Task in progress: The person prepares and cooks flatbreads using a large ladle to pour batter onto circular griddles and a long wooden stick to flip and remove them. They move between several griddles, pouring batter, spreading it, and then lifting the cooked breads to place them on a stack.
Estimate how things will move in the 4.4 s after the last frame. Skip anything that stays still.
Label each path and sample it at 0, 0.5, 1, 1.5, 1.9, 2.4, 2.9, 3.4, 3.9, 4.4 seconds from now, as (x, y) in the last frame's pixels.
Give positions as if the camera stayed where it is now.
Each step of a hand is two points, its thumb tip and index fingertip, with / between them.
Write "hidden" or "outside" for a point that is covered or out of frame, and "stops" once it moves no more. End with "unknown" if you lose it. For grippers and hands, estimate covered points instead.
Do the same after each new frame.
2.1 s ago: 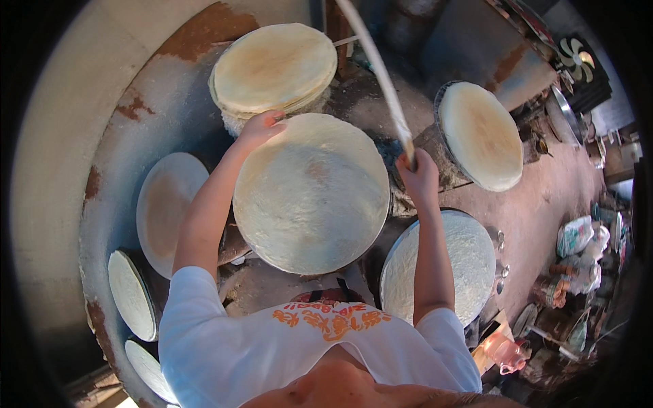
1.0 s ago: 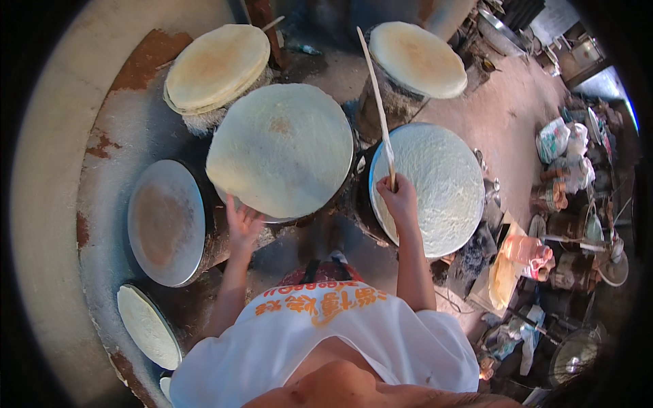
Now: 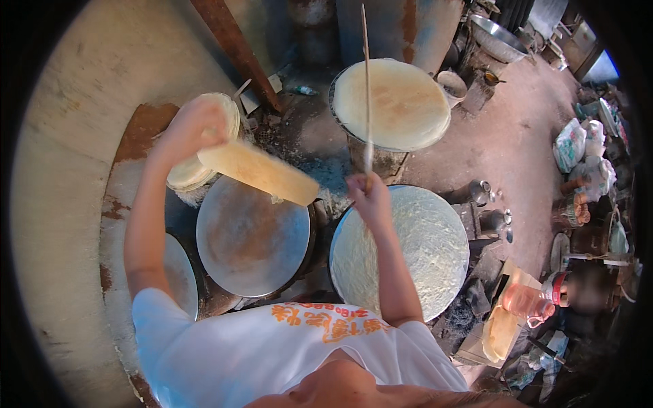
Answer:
long flat wooden stick: (368, 97) (289, 145) (263, 181) (327, 239) (321, 203) (285, 199) outside outside (173, 132) (140, 341)
large thin round flatbread: (259, 169) (254, 226) (248, 219) (248, 219) (250, 222) (220, 198) (230, 125) (388, 102) (385, 98) (415, 109)
small dark metal scraper: hidden hidden hidden (462, 256) (341, 251) (327, 208) (341, 101) (458, 99) hidden hidden
left hand: (219, 146)/(214, 138) (267, 287)/(268, 237) (250, 264)/(249, 253) (276, 280)/(268, 262) (258, 259)/(253, 256) (198, 239)/(194, 232) (197, 69)/(186, 67) (326, 23)/(317, 28) (186, 234)/(191, 237) (188, 376)/(184, 374)
right hand: (347, 183)/(353, 184) (285, 240)/(283, 243) (495, 293)/(503, 294) (464, 286)/(463, 275) (358, 270)/(354, 255) (317, 215)/(321, 202) (316, 143)/(333, 133) (441, 113)/(450, 110) (439, 105)/(444, 103) (232, 288)/(222, 275)

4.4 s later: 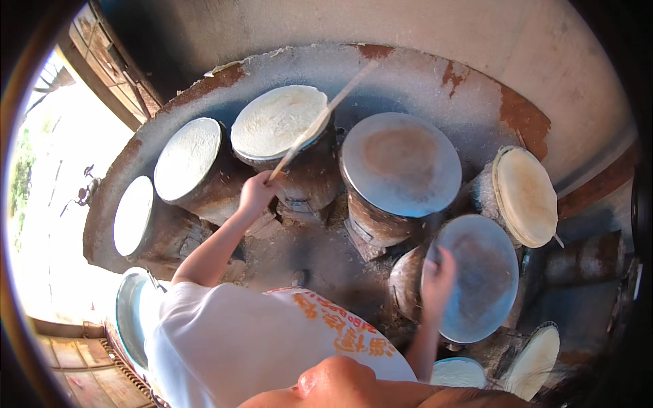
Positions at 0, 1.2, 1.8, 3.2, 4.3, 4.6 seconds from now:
long flat wooden stick: (321, 117) (326, 97) (317, 65) (549, 119) (467, 385) (445, 382)
large thin round flatbread: (279, 121) (277, 92) (260, 87) (519, 188) (512, 172) (512, 172)
small dark metal scraper: hidden (312, 137) (301, 115) (549, 224) hidden hidden
left hand: (284, 188)/(284, 180) (248, 116)/(248, 110) (240, 81)/(241, 74) (504, 121)/(498, 119) (412, 397)/(405, 397) (368, 402)/(363, 401)
right hand: (435, 267)/(447, 256) (318, 151)/(321, 139) (306, 126)/(313, 117) (530, 226)/(534, 230) outside outside/(398, 404)

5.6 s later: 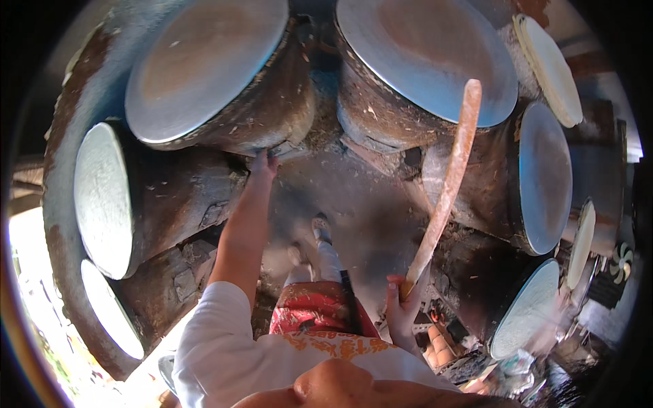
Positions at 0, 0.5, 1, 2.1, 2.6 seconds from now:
long flat wooden stick: (452, 189) (447, 204) (443, 183) (298, 185) (286, 173)
left hand: (263, 151)/(265, 152) (260, 148)/(261, 150) (250, 198)/(256, 202) (191, 273)/(190, 272) (196, 284)/(192, 283)
right hand: (390, 285)/(389, 280) (380, 286)/(382, 281) (375, 271)/(377, 265) (319, 296)/(319, 290) (311, 287)/(311, 280)

